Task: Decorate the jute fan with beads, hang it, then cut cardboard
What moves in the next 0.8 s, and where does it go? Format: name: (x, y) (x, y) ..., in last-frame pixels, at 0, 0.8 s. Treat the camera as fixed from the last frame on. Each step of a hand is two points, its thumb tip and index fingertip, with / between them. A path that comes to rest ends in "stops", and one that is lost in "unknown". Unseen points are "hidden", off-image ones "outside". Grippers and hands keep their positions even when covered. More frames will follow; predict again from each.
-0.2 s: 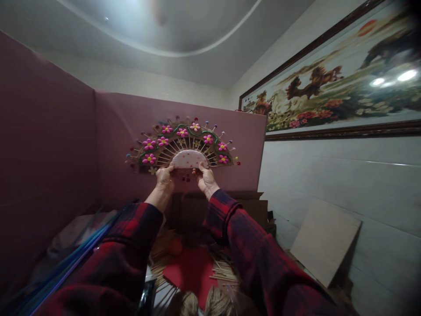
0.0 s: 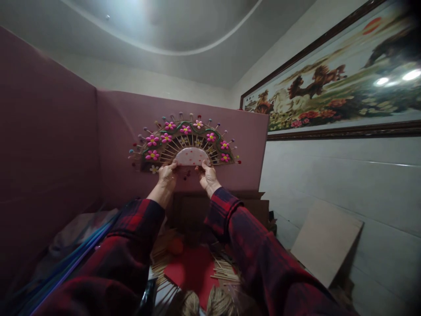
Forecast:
left hand: (179, 161)/(176, 159) (168, 155)/(169, 154)

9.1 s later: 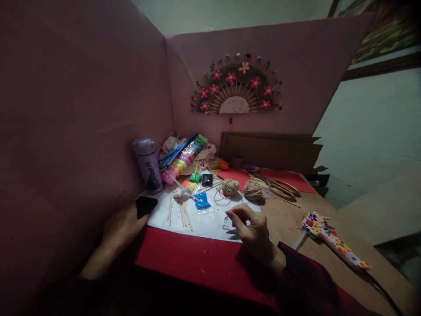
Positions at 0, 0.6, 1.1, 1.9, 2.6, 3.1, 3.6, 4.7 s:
black smartphone: (145, 207) (146, 206) (135, 215) stops
dark blue utility knife: hidden hidden (234, 234) (244, 232) (250, 232) (251, 229) (234, 207) (266, 186)
left hand: (149, 211)/(142, 207) (148, 213)/(139, 211) (222, 230)/(219, 222) (238, 219)/(236, 218) (237, 225)/(236, 225) (243, 233)/(237, 227) (229, 205)/(229, 209) (222, 194)/(227, 194)
right hand: (229, 214)/(230, 219) (227, 214)/(229, 220) (234, 209)/(237, 215) (242, 204)/(239, 211) (276, 185)/(263, 189) (280, 184)/(266, 189) (241, 195)/(237, 198) (270, 190)/(268, 188)

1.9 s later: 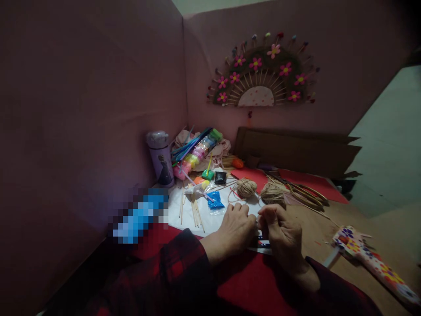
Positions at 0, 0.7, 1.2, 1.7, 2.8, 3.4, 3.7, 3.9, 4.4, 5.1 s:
dark blue utility knife: (262, 240) (268, 240) (270, 237) (252, 211) (288, 190) (282, 196) hidden hidden hidden hidden
blue clay packet: (215, 201) (215, 201) (215, 201) (215, 201) (215, 201) (215, 201) (215, 201) (215, 201) (215, 201) (223, 206)
left hand: (255, 224)/(252, 223) (253, 230)/(252, 230) (261, 240)/(253, 233) (247, 208)/(246, 213) (239, 195)/(245, 196) (244, 204)/(249, 206) (243, 208)/(250, 210) (244, 208)/(250, 212) (199, 183)/(199, 179) (221, 204)/(222, 201)
right hand: (265, 210)/(260, 217) (309, 191)/(290, 194) (316, 192)/(295, 195) (262, 199)/(256, 201) (293, 194)/(291, 192) (288, 196)/(278, 188) (273, 189)/(270, 183) (269, 192)/(267, 184) stops

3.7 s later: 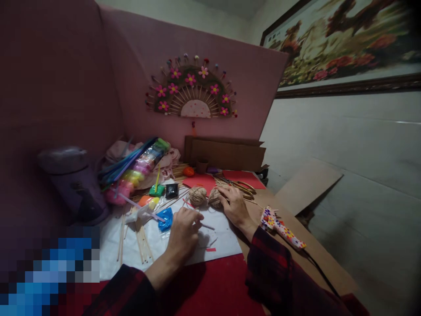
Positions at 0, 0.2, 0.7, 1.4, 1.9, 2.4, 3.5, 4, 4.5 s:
blue clay packet: (164, 219) (164, 219) (164, 219) (177, 225) (150, 193) (140, 188) (145, 194) stops
left hand: (197, 222)/(203, 222) (198, 222)/(204, 224) (145, 208)/(146, 203) (175, 225)/(176, 220) (154, 193)/(151, 189) (155, 196)/(152, 185) (190, 197)/(188, 193) (173, 205)/(170, 207) (147, 204)/(148, 203)

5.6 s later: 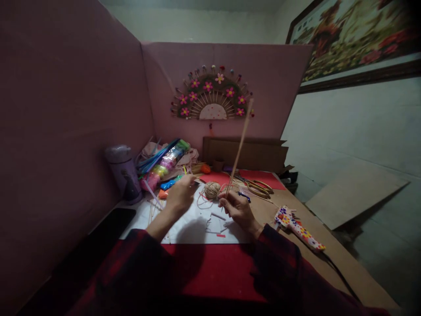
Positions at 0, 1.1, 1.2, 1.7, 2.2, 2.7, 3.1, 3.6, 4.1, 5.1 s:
pale pink pipe cleaner: (151, 191) (190, 185) (193, 185) (171, 147) (166, 188) stops
pair of bamboo skewers: (239, 149) (224, 162) (224, 162) (222, 163) (216, 162) (204, 163) (211, 159) (207, 165) (207, 163) (212, 162)
left hand: (192, 187)/(197, 183) (192, 187)/(198, 186) (197, 189)/(205, 188) (168, 159)/(175, 160) (184, 168)/(185, 168) (212, 182)/(214, 191) (182, 147)/(178, 145) (168, 144)/(164, 144) (167, 118)/(168, 120) (201, 156)/(200, 156)
right hand: (221, 199)/(219, 201) (217, 202)/(218, 209) (217, 202)/(218, 210) (216, 201)/(218, 210) (217, 201)/(217, 210) (216, 203)/(218, 214) (220, 199)/(219, 209) (219, 199)/(219, 210) (219, 199)/(219, 209) (221, 194)/(218, 204)

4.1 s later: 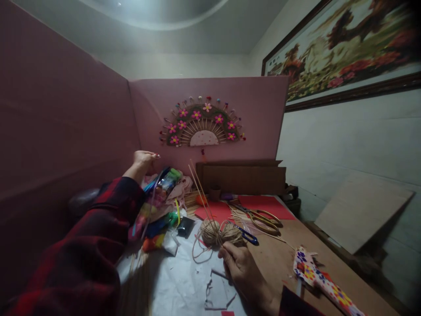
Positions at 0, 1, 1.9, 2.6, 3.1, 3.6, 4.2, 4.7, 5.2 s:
pair of bamboo skewers: (203, 198) (208, 198) (202, 236) (191, 234) (188, 238) (188, 242) (188, 240) (188, 240) hidden
small red tassel: hidden (190, 203) (199, 241) (214, 247) (223, 248) (229, 251) (226, 251) (231, 251) (237, 258)
left hand: (156, 150)/(157, 152) (193, 196)/(192, 196) (207, 239)/(204, 248) (216, 245)/(215, 247) (209, 236)/(223, 248) (226, 261)/(225, 257) (218, 262)/(222, 253) (221, 254)/(231, 258) (196, 238)/(203, 232)
right hand: (221, 249)/(222, 263) (223, 243)/(221, 256) (223, 248)/(227, 262) (220, 255)/(217, 242) (231, 241)/(229, 248) (241, 232)/(240, 238) (241, 234)/(242, 236) (238, 237)/(240, 239) (240, 240)/(243, 242)

